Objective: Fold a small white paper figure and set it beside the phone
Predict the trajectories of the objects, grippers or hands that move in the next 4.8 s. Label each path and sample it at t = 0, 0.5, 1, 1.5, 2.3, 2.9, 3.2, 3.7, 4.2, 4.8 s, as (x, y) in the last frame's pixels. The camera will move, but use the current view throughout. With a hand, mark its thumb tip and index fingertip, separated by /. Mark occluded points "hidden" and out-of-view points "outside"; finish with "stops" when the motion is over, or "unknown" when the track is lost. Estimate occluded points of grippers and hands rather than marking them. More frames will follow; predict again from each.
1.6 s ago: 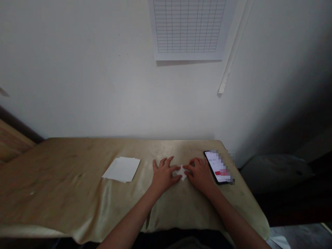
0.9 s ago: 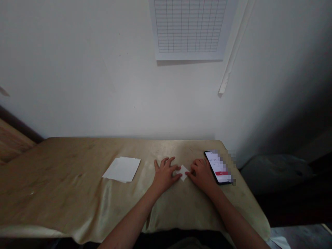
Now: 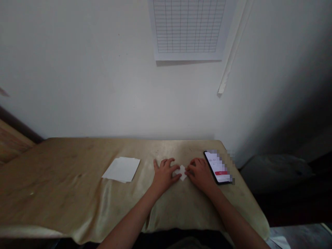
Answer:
left hand: (179, 176)/(180, 169) (179, 177)/(176, 175) (178, 175)/(182, 170) (181, 175)/(181, 169) (180, 177)/(182, 171) stops

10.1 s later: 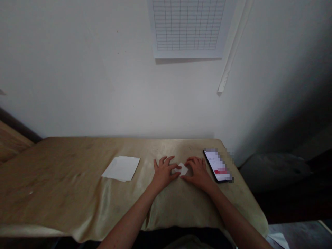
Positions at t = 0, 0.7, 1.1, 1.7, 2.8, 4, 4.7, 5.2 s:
right hand: (183, 177)/(185, 166) (185, 173)/(185, 174) (186, 166)/(184, 165) (186, 166)/(184, 165) (184, 176)/(184, 176) (184, 171)/(183, 165) (185, 170)/(181, 172) (183, 173)/(181, 172)

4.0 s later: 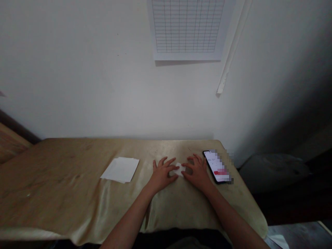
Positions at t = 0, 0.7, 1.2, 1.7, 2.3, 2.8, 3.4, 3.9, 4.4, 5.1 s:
left hand: (176, 178)/(180, 169) (174, 176)/(177, 171) (175, 175)/(176, 172) (175, 174)/(176, 173) (176, 170)/(176, 170) (176, 168)/(177, 168) (177, 169)/(177, 168) stops
right hand: (183, 172)/(182, 166) (184, 172)/(180, 173) (183, 174)/(180, 173) (181, 175)/(181, 174) (182, 170)/(181, 172) (182, 169)/(180, 170) (183, 170)/(181, 171) (184, 169)/(180, 168) stops

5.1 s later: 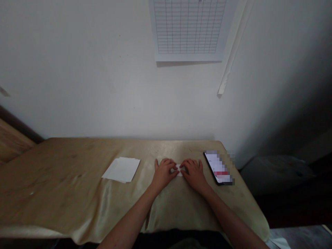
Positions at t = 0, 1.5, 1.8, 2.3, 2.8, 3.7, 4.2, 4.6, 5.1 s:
left hand: (178, 172)/(177, 171) (176, 170)/(177, 170) (175, 170)/(176, 170) (174, 170)/(177, 167) (176, 169)/(178, 168) (179, 178)/(177, 167) (176, 169)/(177, 167) (176, 169)/(177, 166) (180, 176)/(177, 167)
right hand: (183, 169)/(181, 168) (184, 171)/(181, 167) (187, 173)/(180, 168) (188, 174)/(179, 168) (185, 171)/(181, 169) stops

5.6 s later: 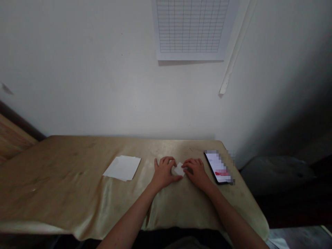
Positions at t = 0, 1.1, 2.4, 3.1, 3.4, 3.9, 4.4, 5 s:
left hand: (181, 178)/(177, 167) (178, 172)/(177, 165) (176, 167)/(177, 166) (178, 177)/(178, 166) (177, 172)/(177, 168) stops
right hand: (186, 169)/(182, 168) (186, 170)/(182, 168) (185, 167)/(184, 167) (183, 177)/(183, 166) (185, 170)/(184, 166) stops

